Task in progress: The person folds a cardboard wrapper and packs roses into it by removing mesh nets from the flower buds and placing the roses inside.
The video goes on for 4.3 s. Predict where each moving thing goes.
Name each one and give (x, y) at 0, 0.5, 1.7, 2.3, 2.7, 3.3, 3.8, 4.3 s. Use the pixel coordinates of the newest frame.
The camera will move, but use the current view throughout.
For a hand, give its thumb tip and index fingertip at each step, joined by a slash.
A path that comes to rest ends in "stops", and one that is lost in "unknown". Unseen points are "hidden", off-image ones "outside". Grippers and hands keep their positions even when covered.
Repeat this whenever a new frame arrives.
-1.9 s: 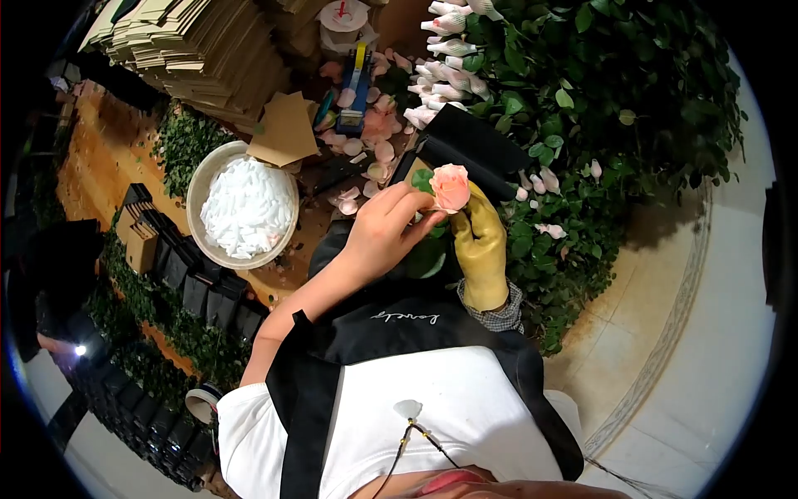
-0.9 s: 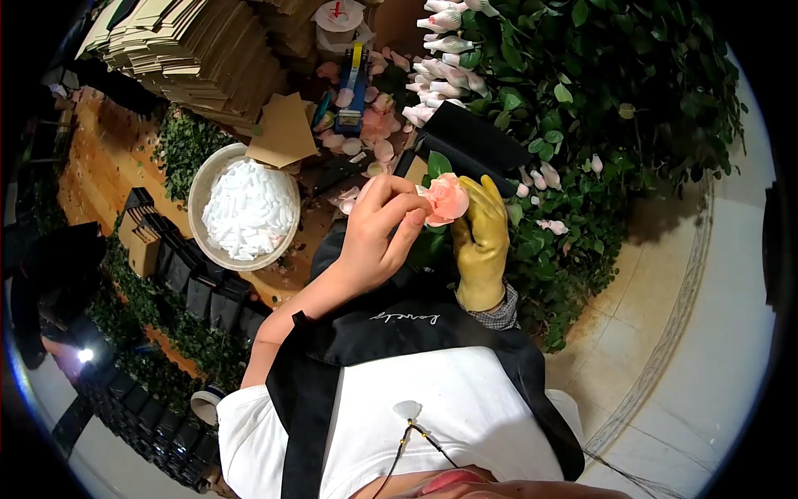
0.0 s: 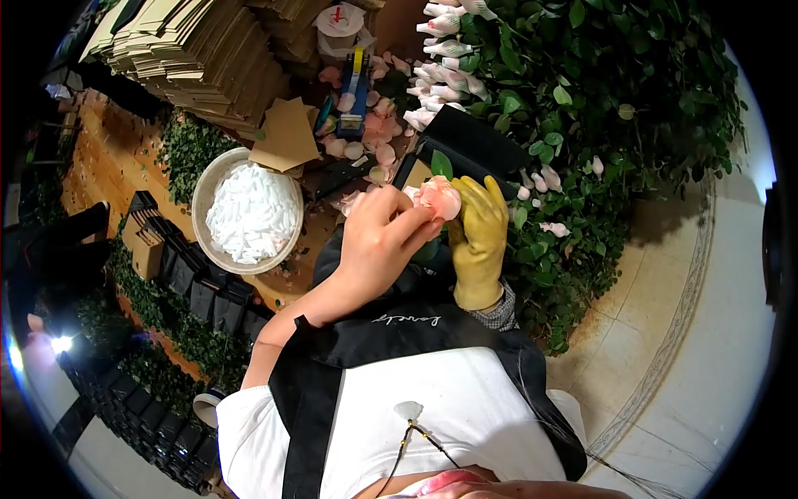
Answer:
pink rose with leafy stem: (438, 200) (429, 205) (463, 213) (491, 208) (491, 220) (484, 204) (482, 205) (474, 213)
pink rose petal: (415, 196) (358, 140) (276, 109) stops
left hand: (430, 224)/(427, 212) (354, 157)/(346, 148) (366, 167)/(359, 148) (484, 227)/(476, 191) (448, 183)/(447, 174) (467, 231)/(462, 202) (451, 210)/(456, 201) (391, 161)/(379, 158)
right hand: (446, 211)/(452, 193) (443, 213)/(442, 189) (464, 224)/(467, 195) (478, 223)/(483, 201) (477, 237)/(470, 219) (471, 220)/(473, 201) (470, 226)/(471, 203) (466, 230)/(471, 203)

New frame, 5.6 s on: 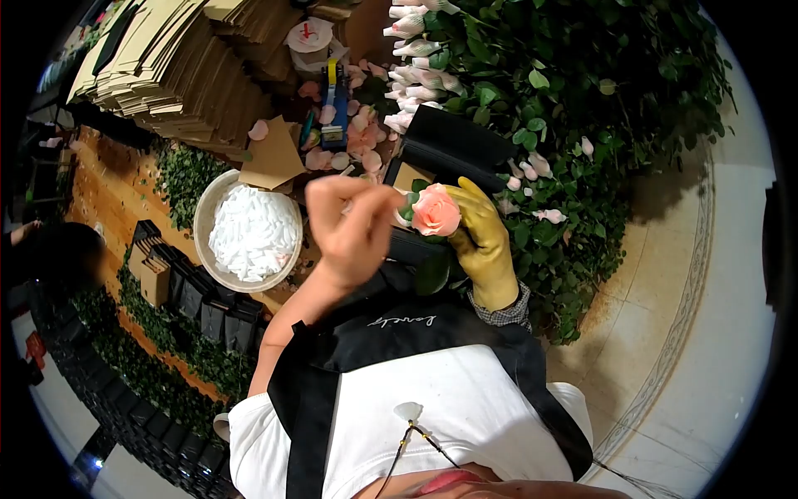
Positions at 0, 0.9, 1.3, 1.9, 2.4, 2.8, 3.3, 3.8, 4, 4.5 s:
pink rose with leafy stem: (435, 211) (428, 223) (432, 212) (419, 158) (463, 164) (507, 207) stops
left hand: (390, 198)/(392, 191) (421, 192)/(424, 192) (353, 179)/(345, 154) (427, 183)/(429, 168) (403, 222)/(414, 208) (419, 207)/(430, 192) (415, 205)/(426, 192) (413, 212)/(420, 202) (412, 214)/(419, 203) (409, 214)/(416, 183)
right hand: (441, 227)/(442, 201) (432, 236)/(431, 208) (433, 227)/(436, 200) (491, 232)/(503, 194) (560, 254)/(557, 231) (485, 263)/(482, 259) (479, 260)/(485, 250) (512, 256)/(527, 239) (502, 250)/(509, 239) (514, 246)/(518, 229)

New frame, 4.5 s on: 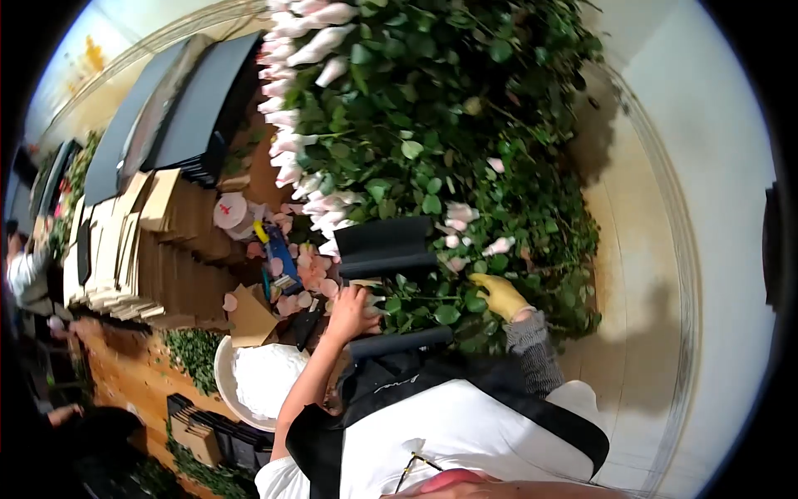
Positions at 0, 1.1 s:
right hand: (476, 294)/(473, 276) (440, 5)/(441, 1)

